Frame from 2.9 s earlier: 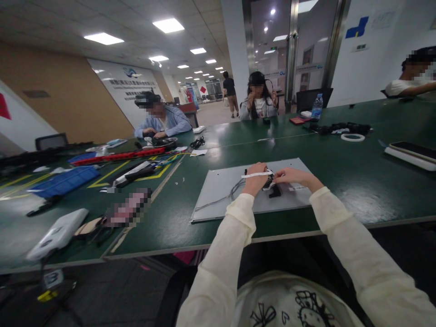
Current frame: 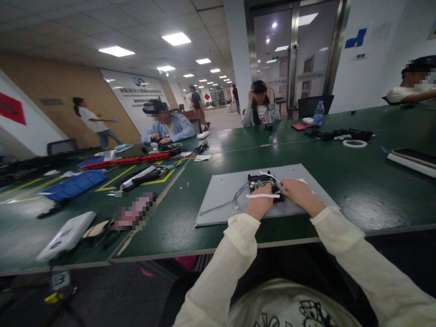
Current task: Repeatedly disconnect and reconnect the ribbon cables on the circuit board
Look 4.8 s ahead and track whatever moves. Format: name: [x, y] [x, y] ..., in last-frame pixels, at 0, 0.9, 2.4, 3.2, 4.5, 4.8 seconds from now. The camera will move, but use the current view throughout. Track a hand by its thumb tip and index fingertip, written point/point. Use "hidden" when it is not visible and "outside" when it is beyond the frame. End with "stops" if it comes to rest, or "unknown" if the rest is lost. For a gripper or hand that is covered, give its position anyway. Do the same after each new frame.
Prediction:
long white tape strip: [262, 196] [259, 196] [262, 172] [242, 186] [239, 191] [239, 191]
left hand: [272, 192]/[271, 191] [270, 195]/[268, 192] [251, 170]/[264, 177] [239, 183]/[242, 183] [237, 187]/[239, 185] [237, 187]/[235, 183]
right hand: [284, 190]/[283, 187] [286, 186]/[283, 186] [278, 174]/[273, 177] [251, 188]/[246, 189] [246, 201]/[244, 202] [244, 209]/[245, 206]

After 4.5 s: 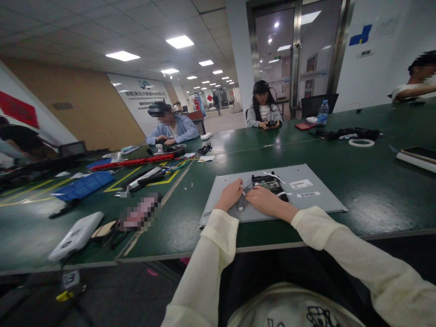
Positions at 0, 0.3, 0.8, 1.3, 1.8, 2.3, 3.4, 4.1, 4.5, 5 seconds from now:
gray metal display panel: [268, 196] [268, 196] [268, 196] [268, 196] [268, 196] [268, 196] [289, 183] [331, 174] [348, 172] [352, 171]
circuit board in black bracket with cables: [267, 184] [267, 184] [267, 184] [267, 184] [267, 184] [267, 184] [281, 174] [326, 166] [344, 165] [348, 165]
long white tape strip: [243, 192] [243, 192] [244, 195] [242, 168] [238, 152] [242, 167] [299, 157] stops
left hand: [241, 187]/[243, 185] [240, 187]/[238, 183] [236, 185]/[236, 183] [240, 185]/[237, 184] [240, 187]/[238, 186] [237, 196]/[240, 190] [238, 181]/[236, 182] [246, 190]/[245, 189] stops
right hand: [250, 201]/[248, 203] [248, 210]/[249, 207] [249, 219]/[251, 214] [246, 221]/[238, 215] [242, 214]/[237, 210] [248, 219]/[237, 206] [264, 199]/[263, 189] [292, 170]/[299, 164] [306, 166]/[313, 163] [309, 166]/[315, 163]

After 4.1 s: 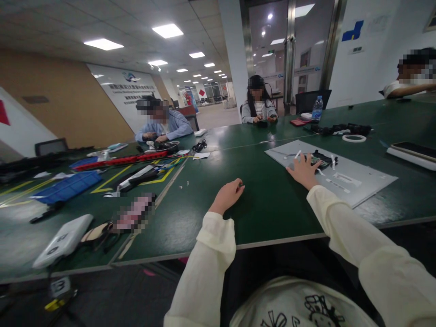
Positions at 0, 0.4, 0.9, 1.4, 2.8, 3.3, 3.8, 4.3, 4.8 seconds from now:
gray metal display panel: [327, 170] [343, 167] [348, 167] stops
circuit board in black bracket with cables: [322, 162] [339, 161] [343, 160] [343, 160] hidden hidden [337, 151] [313, 149] [286, 159]
right hand: [290, 167]/[295, 161] [302, 163]/[309, 159] [305, 162]/[311, 159] [307, 164]/[315, 160] unknown

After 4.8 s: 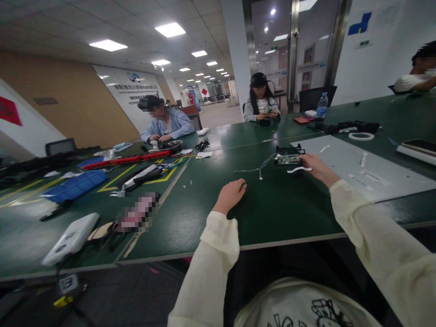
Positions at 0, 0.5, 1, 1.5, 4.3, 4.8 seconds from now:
circuit board in black bracket with cables: [290, 157] [260, 185] stops
long white tape strip: [324, 149] [324, 149] [324, 149] [324, 149] [286, 136] [253, 183]
white tape strip: [363, 160] [363, 160] [363, 160] [364, 156] [257, 183] [250, 186]
left hand: [245, 185]/[245, 185] [254, 187]/[253, 177] [257, 193]/[256, 185] [256, 193]/[255, 185] [271, 178]/[270, 177] [267, 187]/[268, 178]
right hand: [299, 157]/[301, 158] [272, 177]/[271, 178] unknown

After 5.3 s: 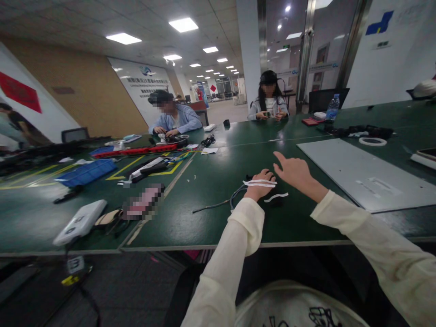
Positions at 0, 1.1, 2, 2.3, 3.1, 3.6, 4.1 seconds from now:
gray metal display panel: [364, 171] [361, 170] [339, 169] [326, 170] [292, 189] [291, 184] [272, 186]
circuit board in black bracket with cables: [263, 185] [265, 182] [264, 179] [262, 174] [266, 173] [279, 174] [274, 174]
long white tape strip: [263, 182] [256, 183] [255, 180] [251, 177] [253, 176] [271, 171] [267, 171]
white tape strip: [259, 185] [255, 186] [254, 185] [251, 182] [251, 182] [270, 175] [266, 175]
left hand: [274, 179]/[273, 177] [280, 185]/[268, 177] [280, 186]/[267, 178] [277, 180]/[265, 172] [277, 181]/[268, 170] [293, 180]/[283, 171] [288, 180]/[277, 172]
right hand: [273, 165]/[273, 153] [321, 162]/[326, 160] [303, 166]/[307, 164] [293, 171]/[296, 165] [314, 188]/[314, 179] [317, 180]/[313, 172] [304, 177]/[299, 169]

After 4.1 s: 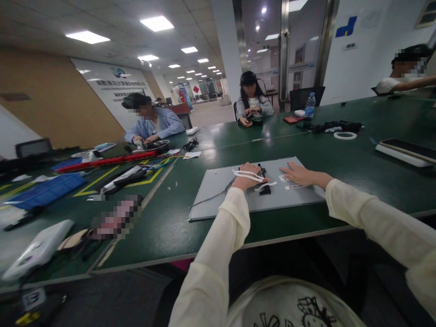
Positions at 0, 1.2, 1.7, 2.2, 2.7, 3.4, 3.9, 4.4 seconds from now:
long white tape strip: [250, 174] [218, 192] [235, 170] [236, 179] [237, 179] [237, 179] [238, 179] [246, 175]
white tape strip: [248, 177] [219, 196] [235, 175] [236, 183] [236, 183] [236, 183] [237, 183] [242, 180]
short curled white tape strip: [266, 185] [266, 185] [266, 185] [266, 185] [266, 185] [262, 187] [257, 178] [260, 172]
left hand: [269, 181]/[259, 174] [230, 192]/[228, 189] [247, 170]/[243, 165] [250, 174]/[247, 174] [249, 175]/[247, 173] [249, 175]/[246, 174] [249, 175]/[247, 173] [261, 171]/[261, 181]
right hand: [285, 176]/[281, 168] [282, 174]/[278, 167] [257, 170]/[255, 163] [256, 172]/[252, 170] [265, 171]/[266, 175] [267, 185]/[270, 186] [263, 175]/[265, 178] [263, 175]/[262, 177]

